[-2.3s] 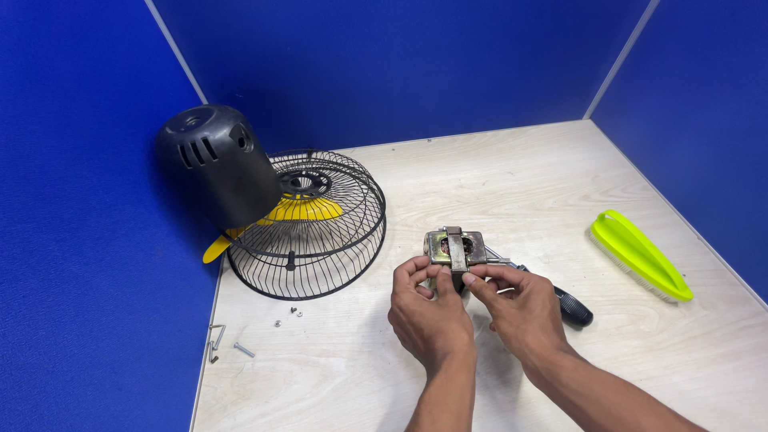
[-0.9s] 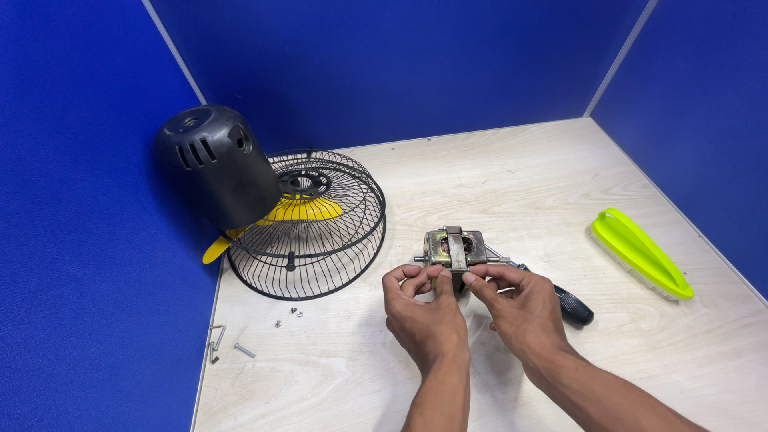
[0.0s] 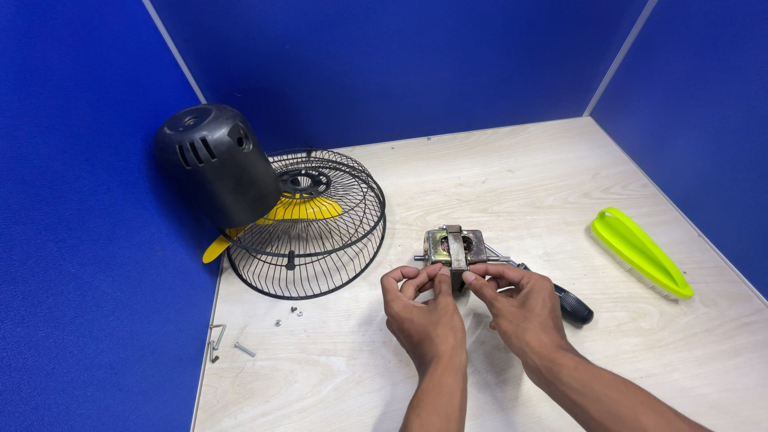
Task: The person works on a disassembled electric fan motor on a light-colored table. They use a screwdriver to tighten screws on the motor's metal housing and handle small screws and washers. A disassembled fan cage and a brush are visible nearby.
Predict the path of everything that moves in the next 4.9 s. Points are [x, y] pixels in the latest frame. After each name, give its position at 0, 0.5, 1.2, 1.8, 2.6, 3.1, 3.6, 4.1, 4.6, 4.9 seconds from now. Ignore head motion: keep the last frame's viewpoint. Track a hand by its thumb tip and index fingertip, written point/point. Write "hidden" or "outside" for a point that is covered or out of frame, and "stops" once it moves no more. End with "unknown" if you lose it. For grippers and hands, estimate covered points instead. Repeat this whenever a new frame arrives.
black-handled screwdriver: [557, 294] [557, 294] [557, 294] [557, 294] [557, 294] [557, 294] [531, 277] [567, 256] [581, 254] [579, 257]
left hand: [445, 271]/[421, 273] [447, 274]/[418, 270] [446, 278]/[424, 269] [447, 273]/[423, 268] [457, 277]/[428, 268] [460, 278]/[431, 269] [463, 277]/[433, 267] [469, 277]/[436, 269] [466, 269]/[436, 261] [465, 269]/[435, 260]
right hand: [467, 279]/[469, 277] [467, 280]/[469, 276] [466, 281]/[469, 279] [466, 280]/[468, 276] [468, 283]/[472, 277] [487, 275]/[486, 273] [540, 308]/[563, 286] [588, 271]/[618, 273] [625, 256]/[625, 260] [623, 257]/[626, 255]

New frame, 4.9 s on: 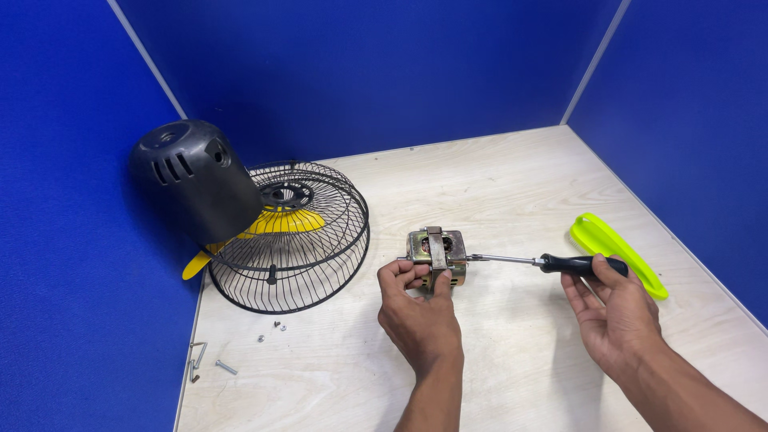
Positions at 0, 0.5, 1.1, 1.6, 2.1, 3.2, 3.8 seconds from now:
black-handled screwdriver: [551, 263] [537, 268] stops
right hand: [597, 259]/[601, 258] [580, 260]/[587, 258] [579, 265]/[603, 264] [591, 262]/[593, 252] [589, 265]/[602, 257] [594, 255]/[584, 249] [588, 249]/[590, 247]

